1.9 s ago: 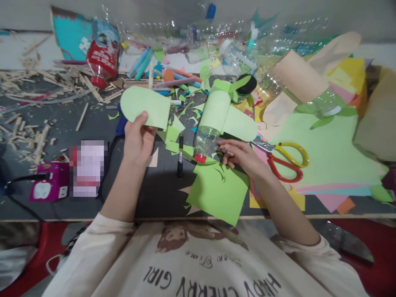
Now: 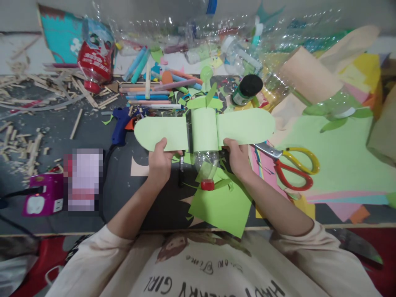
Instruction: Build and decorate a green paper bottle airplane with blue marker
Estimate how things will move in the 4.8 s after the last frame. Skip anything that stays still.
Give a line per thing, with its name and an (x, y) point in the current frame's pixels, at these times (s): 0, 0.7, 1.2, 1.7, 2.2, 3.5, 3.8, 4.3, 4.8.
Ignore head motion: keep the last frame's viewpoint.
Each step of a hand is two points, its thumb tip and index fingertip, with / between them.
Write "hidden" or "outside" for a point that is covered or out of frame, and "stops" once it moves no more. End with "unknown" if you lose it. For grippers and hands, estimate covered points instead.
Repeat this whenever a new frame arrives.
light green paper wing: (161, 134) (164, 133) (164, 133) (164, 133) (163, 132) (169, 132) (163, 135) stops
left hand: (167, 137)/(166, 137) (170, 137)/(168, 136) (169, 136)/(169, 132) (169, 136)/(169, 133) (171, 133)/(171, 131) (185, 143)/(171, 130) (186, 144)/(173, 134) (186, 144)/(174, 134) (185, 145)/(178, 133)
right hand: (223, 139)/(225, 145) (223, 139)/(224, 142) (222, 139)/(223, 143) (221, 139)/(222, 144) (220, 139)/(221, 144) (213, 141)/(213, 146) (212, 141)/(212, 146) (212, 141)/(211, 144) (211, 141)/(208, 146)

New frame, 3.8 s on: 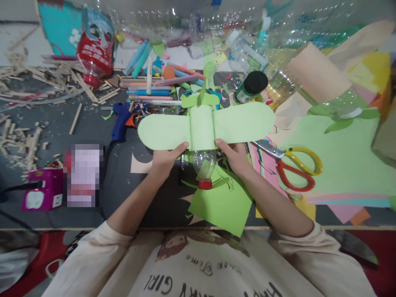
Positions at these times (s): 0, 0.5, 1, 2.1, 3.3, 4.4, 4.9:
light green paper wing: (163, 132) (164, 132) (164, 132) hidden (159, 133) (209, 140) (211, 151)
plastic bottle airplane wrapped in green paper: (202, 130) (201, 130) (201, 130) (201, 129) (198, 129) (219, 102) (214, 115)
right hand: (213, 139)/(214, 144) (214, 139)/(212, 142) (212, 139)/(209, 145) (216, 133)/(216, 144) (214, 138)/(216, 148) (230, 76)/(228, 89) (241, 95)/(249, 66)

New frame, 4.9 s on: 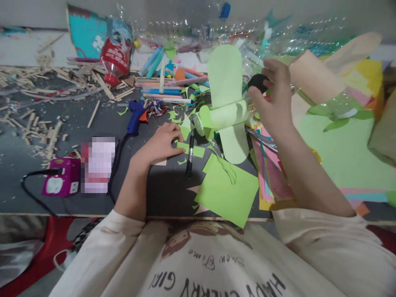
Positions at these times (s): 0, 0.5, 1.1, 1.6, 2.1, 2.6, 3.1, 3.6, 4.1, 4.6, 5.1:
light green paper wing: (235, 144) (235, 144) (235, 144) (235, 144) (235, 144) (235, 144) (235, 144) (235, 144) (217, 150) (214, 151) (211, 150)
plastic bottle airplane wrapped in green paper: (228, 115) (228, 115) (228, 115) (228, 115) (228, 115) (228, 115) (228, 115) (223, 112) (218, 118) (216, 118) (213, 118)
bright green paper strip: (190, 149) (166, 132) (208, 145) (211, 139) (211, 138) (211, 137) (219, 137) (251, 127) (248, 133) (250, 97) (241, 97)
left hand: (184, 150)/(181, 145) (161, 117)/(154, 124) (208, 141)/(195, 137) (204, 137)/(199, 135) (201, 138)/(199, 133) (199, 138)/(196, 132) (192, 133)/(192, 133) (191, 134)/(188, 114) (184, 129)/(183, 112) (184, 129)/(181, 112) (158, 117)/(151, 104)
right hand: (246, 95)/(253, 69) (234, 134)/(229, 125) (218, 143)/(217, 150) (227, 136)/(228, 145) (225, 138)/(225, 136) (220, 140)/(222, 132) (232, 136)/(227, 134) (263, 118)/(258, 120) (262, 123)/(261, 118) (241, 132)/(241, 112) (227, 135)/(234, 111)

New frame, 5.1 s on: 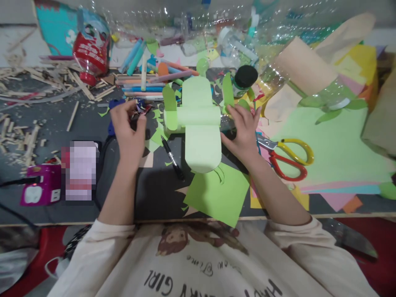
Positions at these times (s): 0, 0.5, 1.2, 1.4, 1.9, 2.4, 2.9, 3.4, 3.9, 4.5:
light green paper wing: (203, 148) (201, 147) (198, 149) (196, 151) (195, 152) (196, 150) (196, 150) (198, 148) stops
blue hot glue gun: (117, 107) (119, 110) (144, 114) (155, 116) (168, 124) (172, 124) (170, 123) (161, 119) (149, 114) (128, 110)
left hand: (142, 118)/(134, 104) (131, 124)/(113, 119) unknown

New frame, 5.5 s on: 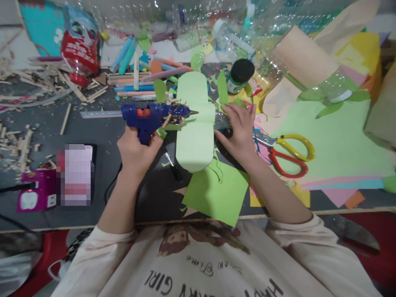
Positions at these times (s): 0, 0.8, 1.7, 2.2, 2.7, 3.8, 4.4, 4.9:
light green paper wing: (195, 147) (195, 147) (195, 147) (196, 145) (196, 145) (197, 154) stops
plastic bottle airplane wrapped in green paper: (196, 113) (194, 113) (194, 113) (194, 111) (194, 111) (192, 120) stops
bright green paper strip: (222, 88) (223, 88) (222, 88) (224, 87) (223, 87) (208, 99) (188, 123) (191, 123)
blue hot glue gun: (147, 116) (125, 109) (138, 115) (87, 101) (109, 117) (106, 121) stops
left hand: (154, 135)/(146, 125) (136, 131)/(126, 120) (142, 135)/(129, 127) (105, 126)/(80, 103) (116, 127)/(105, 121) (174, 134)/(175, 126) (175, 135)/(175, 123) (173, 134)/(182, 125)
right hand: (213, 130)/(215, 108) (212, 131)/(216, 108) (213, 131)/(216, 107) (213, 131)/(216, 106) (214, 130)/(217, 107) (223, 99)/(218, 102) (201, 117)/(195, 124) (203, 120)/(197, 128)

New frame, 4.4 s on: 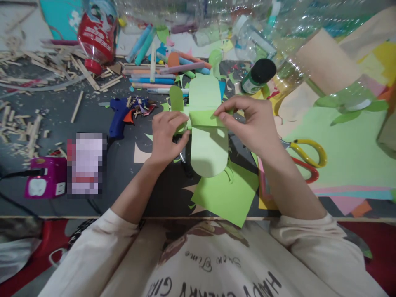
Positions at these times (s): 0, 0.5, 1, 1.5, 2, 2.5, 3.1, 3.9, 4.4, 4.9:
left hand: (187, 130)/(188, 118) (186, 130)/(194, 121) (185, 131)/(194, 122) (185, 131)/(193, 122) (185, 131)/(195, 122) (186, 132)/(196, 121) (188, 136)/(198, 125) (179, 136)/(194, 127) (189, 138)/(196, 128) (188, 130)/(187, 124)
right hand: (219, 114)/(213, 121) (220, 118)/(213, 125) (224, 119)/(216, 122) (225, 118)/(219, 111) (221, 120)/(220, 106) (210, 121)/(214, 98) (206, 123)/(212, 95) (219, 124)/(216, 94) (212, 126)/(216, 91) (215, 127)/(217, 97)

